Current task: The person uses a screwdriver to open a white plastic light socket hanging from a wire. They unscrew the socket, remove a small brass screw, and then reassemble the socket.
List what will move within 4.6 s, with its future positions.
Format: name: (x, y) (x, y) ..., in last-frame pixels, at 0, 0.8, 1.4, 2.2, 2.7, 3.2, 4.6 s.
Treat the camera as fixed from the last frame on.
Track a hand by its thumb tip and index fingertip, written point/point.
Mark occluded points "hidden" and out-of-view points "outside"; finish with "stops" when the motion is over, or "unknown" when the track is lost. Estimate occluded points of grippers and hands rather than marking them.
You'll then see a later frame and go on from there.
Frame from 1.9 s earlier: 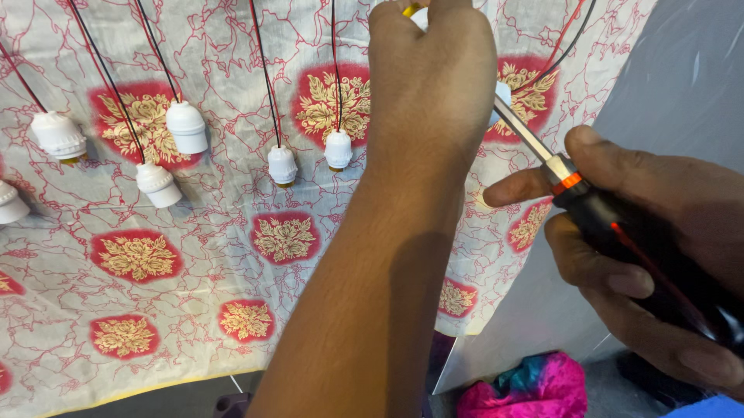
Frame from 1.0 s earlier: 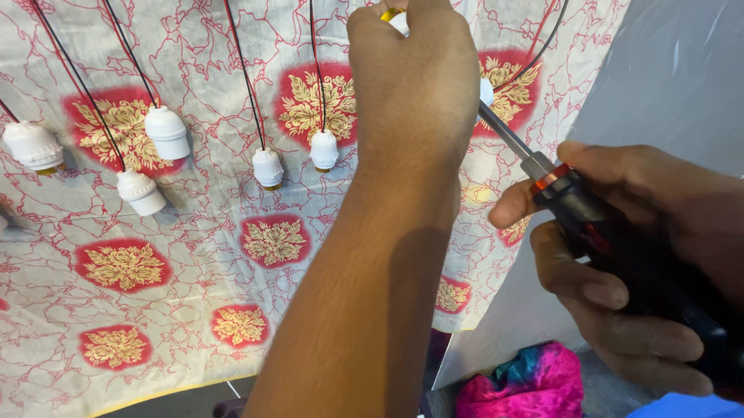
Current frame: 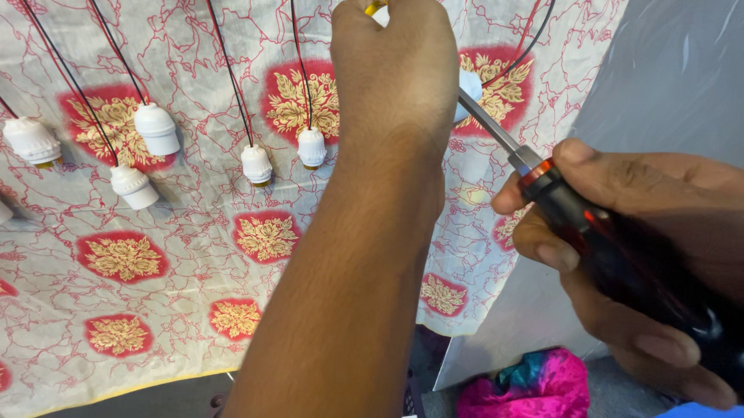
black and red screwdriver: (587, 226) (584, 217) (590, 215) (598, 214) (580, 212) (556, 203) (568, 211)
white plastic light socket with brass rim: (380, 14) (401, 20) (403, 17) outside (374, 2) outside outside
left hand: outside/(384, 2) (445, 16)/outside (452, 6)/(423, 0) outside outside outside outside
right hand: (573, 145)/(515, 234) (561, 127)/(500, 213) (570, 118)/(501, 215) (572, 110)/(537, 196) (552, 139)/(515, 195) (527, 119)/(471, 199) (551, 132)/(482, 227)

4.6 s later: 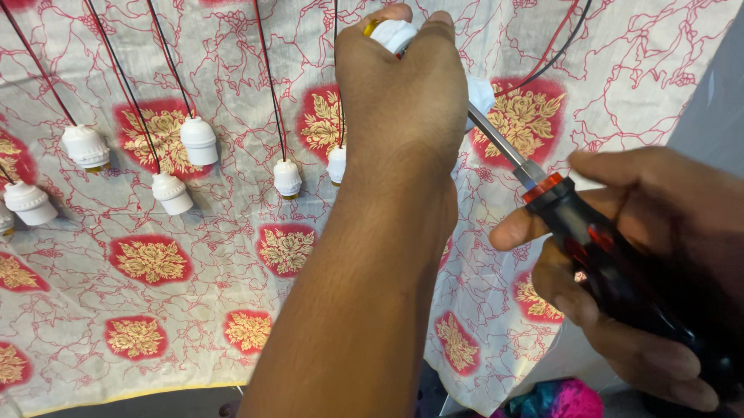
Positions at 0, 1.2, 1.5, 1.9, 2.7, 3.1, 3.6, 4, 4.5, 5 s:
black and red screwdriver: (591, 238) (585, 238) (596, 232) (592, 236) (581, 245) (581, 239) (578, 243) (579, 245) (576, 235) (580, 229)
white plastic light socket with brass rim: (393, 36) (395, 26) (400, 23) (402, 21) (403, 26) (401, 26) (394, 30) (399, 38) (390, 35) (392, 33)
left hand: (439, 18)/(411, 13) (443, 14)/(424, 13) (453, 7)/(424, 5) (455, 0)/(430, 4) (452, 14)/(422, 16) (450, 18)/(442, 20) (442, 29)/(423, 23) (446, 27)/(437, 28) (436, 33)/(429, 27) (441, 27)/(439, 32)
right hand: (575, 162)/(504, 249) (561, 177)/(525, 248) (579, 152)/(518, 246) (581, 164)/(532, 235) (565, 175)/(534, 249) (589, 158)/(511, 242) (563, 182)/(543, 254) (563, 173)/(501, 262) (557, 170)/(508, 232) (567, 168)/(517, 246)

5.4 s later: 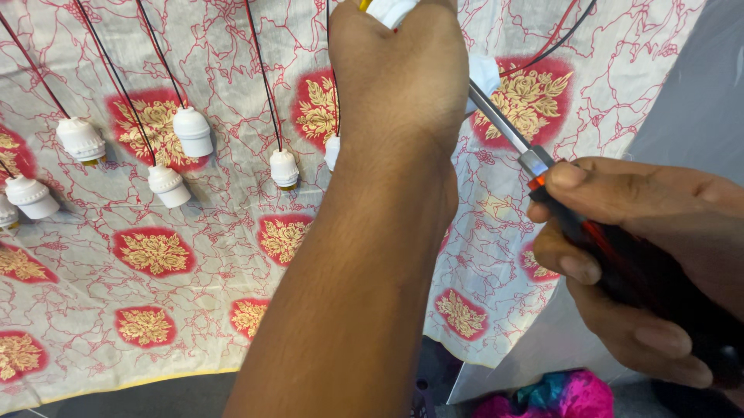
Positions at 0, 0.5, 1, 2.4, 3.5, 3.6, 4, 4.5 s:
black and red screwdriver: (593, 232) (595, 231) (599, 236) (587, 232) (590, 235) (590, 235) (626, 216) (621, 213)
white plastic light socket with brass rim: (389, 10) (392, 10) (396, 14) (382, 16) (387, 13) (389, 0) outside outside
left hand: (443, 3)/(442, 5) (445, 5)/(453, 11) outside/(438, 3) (433, 2)/(414, 0) outside outside outside outside
right hand: (558, 160)/(530, 222) (577, 157)/(516, 223) (593, 146)/(508, 234) (574, 164)/(510, 227) (580, 182)/(516, 225) (570, 177)/(526, 216) (613, 139)/(539, 187) (621, 134)/(562, 193)

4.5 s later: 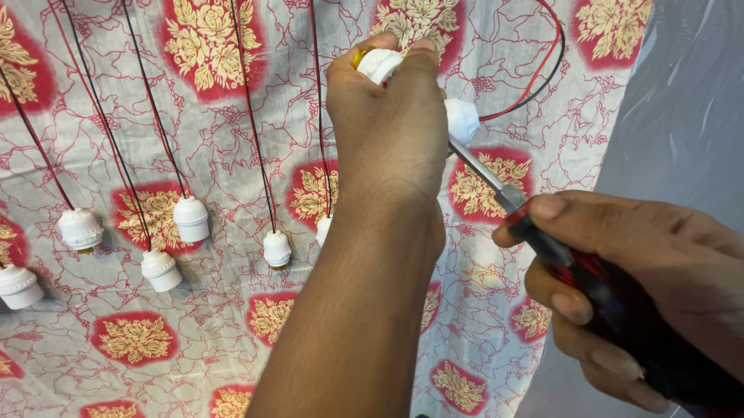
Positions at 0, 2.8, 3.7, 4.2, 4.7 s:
black and red screwdriver: (567, 258) (491, 376) (538, 355) (535, 317) (518, 316)
white plastic light socket with brass rim: (379, 65) hidden (385, 249) (386, 244) (413, 223)
right hand: (553, 200)/(523, 246) (483, 333)/(493, 385) (533, 322)/(508, 344) (528, 281)/(495, 308) (500, 279)/(476, 305)

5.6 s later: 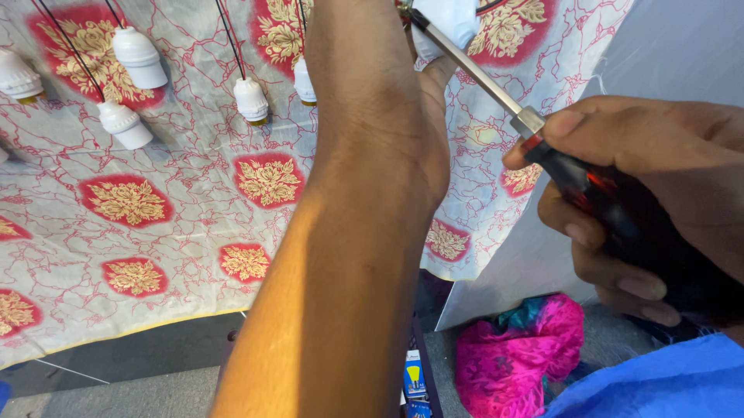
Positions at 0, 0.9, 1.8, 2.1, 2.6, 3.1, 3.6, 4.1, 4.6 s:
black and red screwdriver: (581, 186) (584, 203) (574, 219) (589, 187) (599, 180) (592, 191) (584, 212) (589, 220) (611, 217)
white plastic light socket with brass rim: (436, 21) (450, 3) (454, 23) outside outside outside outside outside outside
right hand: (554, 126)/(537, 161) (556, 113)/(489, 162) (529, 147)/(533, 144) (553, 104)/(510, 159) (582, 98)/(521, 152) (570, 116)/(516, 142) (569, 108)/(483, 166) (567, 133)/(520, 193) (567, 128)/(551, 227)

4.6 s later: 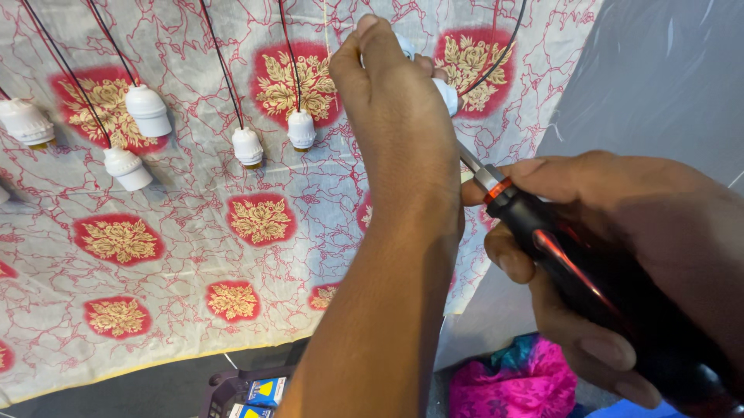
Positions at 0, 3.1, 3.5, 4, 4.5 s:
black and red screwdriver: (552, 246) (499, 244) (514, 245) (530, 255) (475, 293)
left hand: (368, 15)/(382, 22) (389, 96)/(396, 101) (365, 94)/(373, 99) (365, 97)/(375, 102) (358, 105)/(368, 110)
right hand: (512, 176)/(508, 256) (510, 202)/(473, 215) (515, 199)/(478, 201) (515, 217)/(487, 204) outside

